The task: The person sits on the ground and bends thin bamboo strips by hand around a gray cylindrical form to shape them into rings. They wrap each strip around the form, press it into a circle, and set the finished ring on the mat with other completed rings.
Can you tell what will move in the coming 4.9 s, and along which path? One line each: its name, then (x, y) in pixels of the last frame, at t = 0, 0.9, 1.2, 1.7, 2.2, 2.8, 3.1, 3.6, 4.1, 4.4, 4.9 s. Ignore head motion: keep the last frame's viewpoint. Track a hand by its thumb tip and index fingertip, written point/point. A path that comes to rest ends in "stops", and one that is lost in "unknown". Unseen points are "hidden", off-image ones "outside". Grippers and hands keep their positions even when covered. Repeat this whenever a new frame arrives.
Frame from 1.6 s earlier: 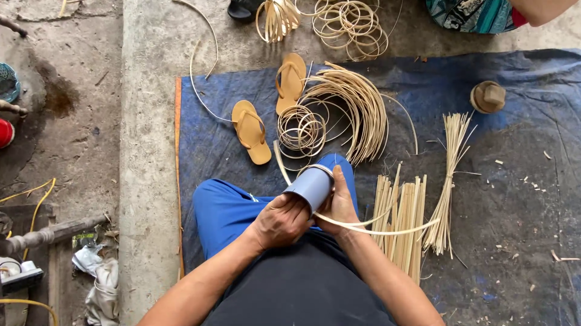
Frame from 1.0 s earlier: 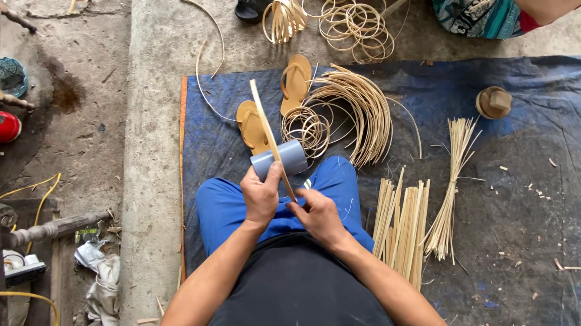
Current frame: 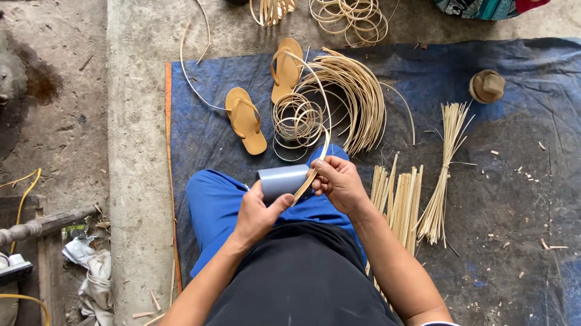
gray cylindrical pipe form: (283, 183) (285, 191) (285, 191) (275, 180) (266, 150) (291, 166) (296, 156) (264, 146) (282, 156) (289, 164) (271, 151)
pair of thin bamboo strips: (324, 149) (320, 160) (321, 157) (320, 135) (296, 196) (291, 193) (288, 175) (299, 196) (302, 207) (302, 204) (306, 193)
left hand: (290, 196)/(283, 179) (303, 212)/(284, 201) (305, 211)/(283, 204) (280, 185)/(276, 181) (254, 155)/(265, 148) (276, 170)/(289, 167) (287, 163)/(295, 154) (251, 152)/(263, 139) (264, 161)/(278, 150) (283, 172)/(290, 159) (255, 151)/(267, 145)
right hand: (319, 161)/(314, 166) (331, 165)/(325, 179) (332, 163)/(324, 175) (311, 174)/(310, 182) (316, 214)/(315, 209) (322, 225)/(318, 213) (299, 192)/(297, 183) (314, 208)/(309, 205) (310, 212)/(303, 212) (311, 207)/(304, 219) (305, 195)/(302, 188)

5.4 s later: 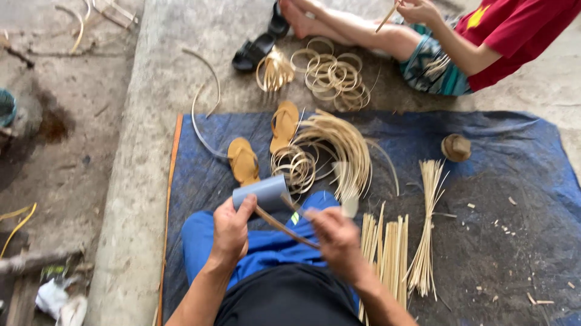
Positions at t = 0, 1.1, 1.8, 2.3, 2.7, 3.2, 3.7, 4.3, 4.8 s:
gray cylindrical pipe form: (261, 196) (276, 201) (288, 208) (266, 188) (234, 179) (259, 187) (310, 263) (271, 178) (300, 248)
pair of thin bamboo strips: (313, 240) (290, 232) (297, 232) (290, 227) (281, 218) (282, 240) (327, 214) (273, 194) (314, 246)
left hand: (253, 196)/(260, 191) (262, 198)/(271, 194) (272, 208)/(283, 201) (251, 192)/(256, 187) (213, 182)/(222, 176) (235, 189)/(245, 186) (309, 270)/(310, 266) (252, 171)/(257, 165) (299, 276)/(291, 269)
right hand: (313, 224)/(306, 211) (289, 238)/(285, 219) (290, 235)/(285, 217) (290, 232)/(294, 216) (315, 227)/(317, 221) (301, 265)/(290, 237) (331, 216)/(330, 217) (289, 225)/(284, 208) (307, 232)/(305, 229)

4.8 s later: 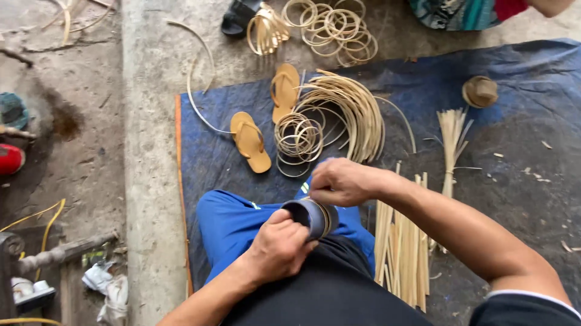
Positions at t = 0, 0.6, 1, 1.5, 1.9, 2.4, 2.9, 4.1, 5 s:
gray cylindrical pipe form: (310, 218) (317, 203) (317, 196) (301, 215) (291, 219) (290, 218) (288, 215) (227, 145) (220, 153)
pair of thin bamboo strips: (325, 216) (319, 193) (317, 182) (318, 131) hidden hidden hidden hidden hidden
pair of thin bamboo strips: hidden hidden hidden hidden hidden hidden (397, 223) (287, 185) (277, 188)
left hand: (311, 246)/(302, 240) (313, 230)/(321, 217) (312, 221)/(315, 214) (312, 230)/(297, 223) (299, 226)/(295, 217) (295, 225)/(293, 217) (291, 216)/(293, 211) (223, 147)/(230, 142) (215, 152)/(218, 148)
right hand: (316, 202)/(314, 199) (334, 190)/(308, 196) (335, 174)/(311, 185) (343, 161)/(347, 163) (375, 168)/(382, 170) (379, 243)/(386, 243) (388, 239)/(393, 239) (304, 211)/(309, 218) (320, 218)/(315, 203)

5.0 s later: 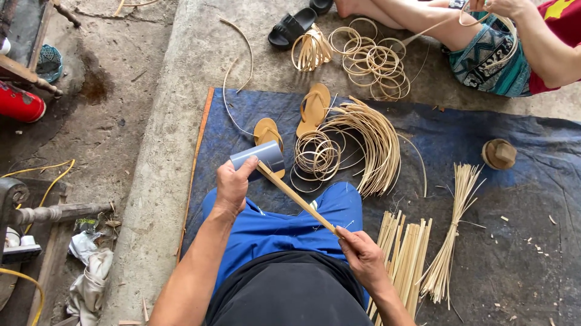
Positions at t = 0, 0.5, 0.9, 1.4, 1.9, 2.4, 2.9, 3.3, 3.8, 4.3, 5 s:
gray cylindrical pipe form: (257, 160) (261, 164) (263, 164) (273, 163) (274, 158) (319, 187) (343, 218) (340, 238) (337, 218) (316, 211) (294, 237)
pair of thin bamboo strips: (304, 205) (304, 207) (297, 211) (294, 206) (295, 209) (354, 174) (332, 213) (348, 232) (342, 207) (312, 184) hidden
left hand: (254, 158)/(256, 155) (257, 163)/(261, 158) (258, 161)/(260, 156) (255, 156)/(268, 152) (254, 153)/(267, 151) (322, 196)/(309, 192) (326, 210)/(334, 210) (337, 260)/(335, 253) (337, 245)/(339, 235) (316, 232)/(309, 229) (299, 248)/(289, 242)
right hand: (339, 242)/(337, 227) (334, 241)/(335, 224) (322, 248)/(319, 228) (319, 243)/(316, 225) (318, 248)/(315, 229) (366, 183)/(367, 183) (351, 220)/(353, 217) (345, 214)/(359, 222) (359, 208)/(327, 208) (338, 207)/(326, 209) (384, 182)/(387, 184)

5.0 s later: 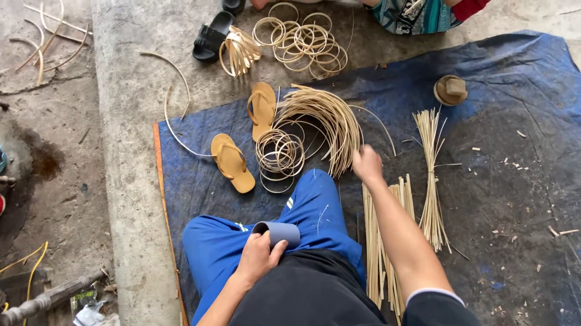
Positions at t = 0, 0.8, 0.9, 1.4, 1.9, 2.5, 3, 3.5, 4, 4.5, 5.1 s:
gray cylindrical pipe form: (278, 235) (278, 236) (274, 237) (254, 203) (219, 180) (227, 185) (229, 187) (240, 187) (264, 192) (247, 154) (298, 230)
pair of thin bamboo strips: hidden (385, 235) (383, 234) (370, 205) (290, 218) (278, 208) (272, 214) (270, 210) (288, 216) (271, 163) (312, 221)
left hand: (285, 243)/(274, 240) (281, 242)/(271, 241) (276, 240)/(271, 235) (250, 205)/(250, 203) (216, 183)/(218, 177) (222, 189)/(225, 184) (223, 188)/(227, 182) (221, 187)/(233, 179) (236, 191)/(253, 189) (243, 156)/(245, 151) (300, 256)/(293, 249)
right hand: (356, 150)/(360, 151) (380, 245)/(384, 246) (384, 245)/(385, 249) (374, 218)/(373, 220) (305, 232)/(305, 229) (291, 232)/(286, 218) (287, 245)/(279, 225) (286, 243)/(277, 224) (309, 229)/(299, 223) (294, 210)/(284, 194) (302, 210)/(313, 209)

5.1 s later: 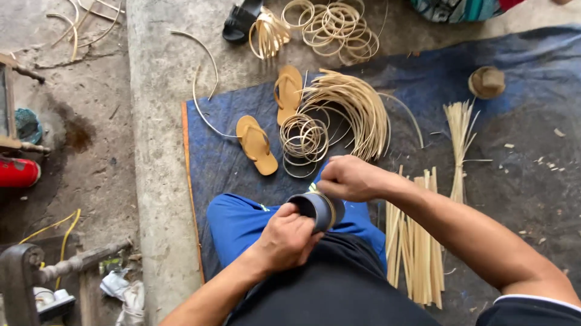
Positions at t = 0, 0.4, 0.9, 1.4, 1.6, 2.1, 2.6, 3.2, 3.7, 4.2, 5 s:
gray cylindrical pipe form: (316, 211) (310, 195) (304, 191) (296, 216) (293, 217) (290, 221) (294, 223) (244, 160) (230, 169) (236, 172) (249, 170)
pair of thin bamboo strips: (329, 206) (314, 184) (306, 176) (310, 134) (346, 111) (338, 123) stops
pair of thin bamboo strips: hidden hidden hidden hidden hidden hidden (400, 219) (301, 201) (282, 202) stops
left hand: (317, 237)/(310, 230) (306, 221)/(311, 208) (306, 210)/(304, 207) (308, 234)/(293, 227) (302, 232)/(289, 227) (292, 226)/(289, 220) (297, 229)/(294, 221) (240, 161)/(244, 158) (226, 170)/(229, 165) (229, 174)/(233, 168) (226, 170)/(237, 164)
right hand: (321, 192)/(332, 191) (326, 179)/(311, 190) (324, 171)/(306, 186) (338, 159)/(342, 163) (361, 131)/(366, 133) (381, 239)/(395, 233) (396, 235)/(397, 238) (333, 218)/(334, 218) (315, 221)/(312, 207) (307, 223)/(305, 211) (303, 223)/(296, 209)

